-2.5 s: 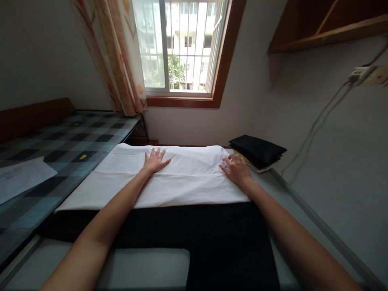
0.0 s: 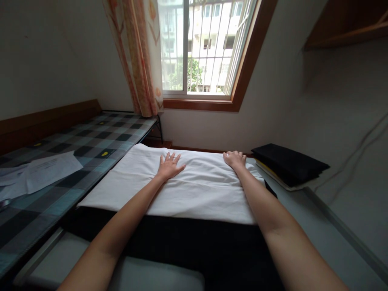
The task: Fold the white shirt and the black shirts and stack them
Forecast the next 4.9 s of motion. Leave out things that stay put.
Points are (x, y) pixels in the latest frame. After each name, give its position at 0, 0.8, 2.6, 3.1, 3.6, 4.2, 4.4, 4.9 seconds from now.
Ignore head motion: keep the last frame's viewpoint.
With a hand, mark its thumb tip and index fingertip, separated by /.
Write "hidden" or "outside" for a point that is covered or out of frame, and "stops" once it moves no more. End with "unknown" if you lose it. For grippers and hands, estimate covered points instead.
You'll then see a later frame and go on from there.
white shirt: (181, 184) (179, 187) hidden (179, 192) stops
right hand: (225, 154)/(228, 155) (229, 162)/(233, 157) unknown

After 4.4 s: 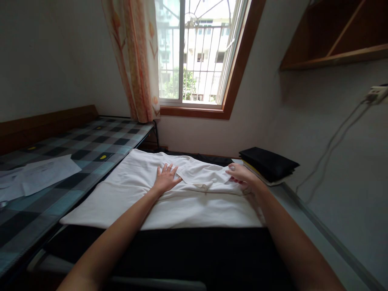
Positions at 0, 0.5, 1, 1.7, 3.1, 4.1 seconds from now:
right hand: (226, 172)/(227, 170) (223, 172)/(221, 168) (226, 174)/(222, 171) (231, 163)/(229, 161) stops

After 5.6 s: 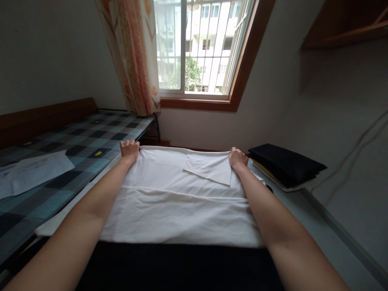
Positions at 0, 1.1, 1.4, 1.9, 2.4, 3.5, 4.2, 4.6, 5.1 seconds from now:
left hand: (138, 147)/(139, 147) (146, 155)/(142, 149) (145, 155)/(142, 149) (134, 153)/(134, 147) (137, 153)/(140, 149) (161, 166)/(160, 160) stops
right hand: (232, 153)/(231, 152) (232, 175)/(231, 167) (232, 175)/(231, 167) (232, 175)/(232, 167) (235, 173)/(234, 167) (255, 174)/(252, 174) stops

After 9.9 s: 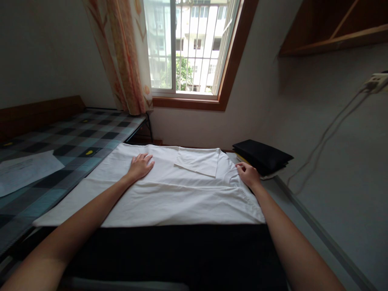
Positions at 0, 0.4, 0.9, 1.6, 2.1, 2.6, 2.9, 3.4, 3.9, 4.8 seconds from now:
left hand: (153, 162)/(152, 157) (153, 162)/(152, 156) (153, 162)/(152, 156) (153, 162)/(152, 156) (153, 162)/(153, 157) (154, 161)/(153, 157) (154, 162)/(153, 157) (157, 163)/(154, 156) (160, 161)/(157, 155) (124, 147)/(127, 142)
right hand: (238, 166)/(236, 167) (238, 166)/(236, 167) (238, 166)/(236, 167) (238, 166)/(236, 167) (226, 155)/(225, 154) (211, 152)/(207, 148) (212, 151)/(209, 150) (215, 152)/(213, 151) (220, 153)/(218, 151) (219, 152)/(218, 152)

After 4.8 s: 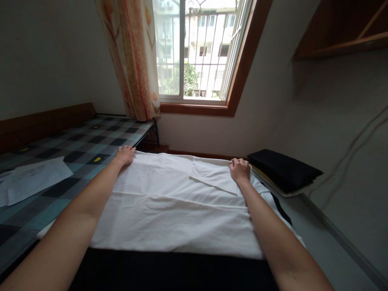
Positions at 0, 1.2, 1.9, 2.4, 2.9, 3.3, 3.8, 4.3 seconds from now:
left hand: (131, 156)/(135, 150) (99, 184)/(109, 179) (91, 193)/(101, 187) (110, 194)/(116, 191) (122, 194)/(124, 193) (110, 191)/(114, 187) (94, 187)/(96, 185) (93, 193)/(92, 192)
right hand: (232, 163)/(231, 162) (255, 191)/(247, 186) (261, 202)/(255, 198) (257, 204)/(253, 201) (259, 203)/(258, 203) (266, 200)/(261, 196) (242, 202)/(238, 199) (250, 207)/(245, 205)

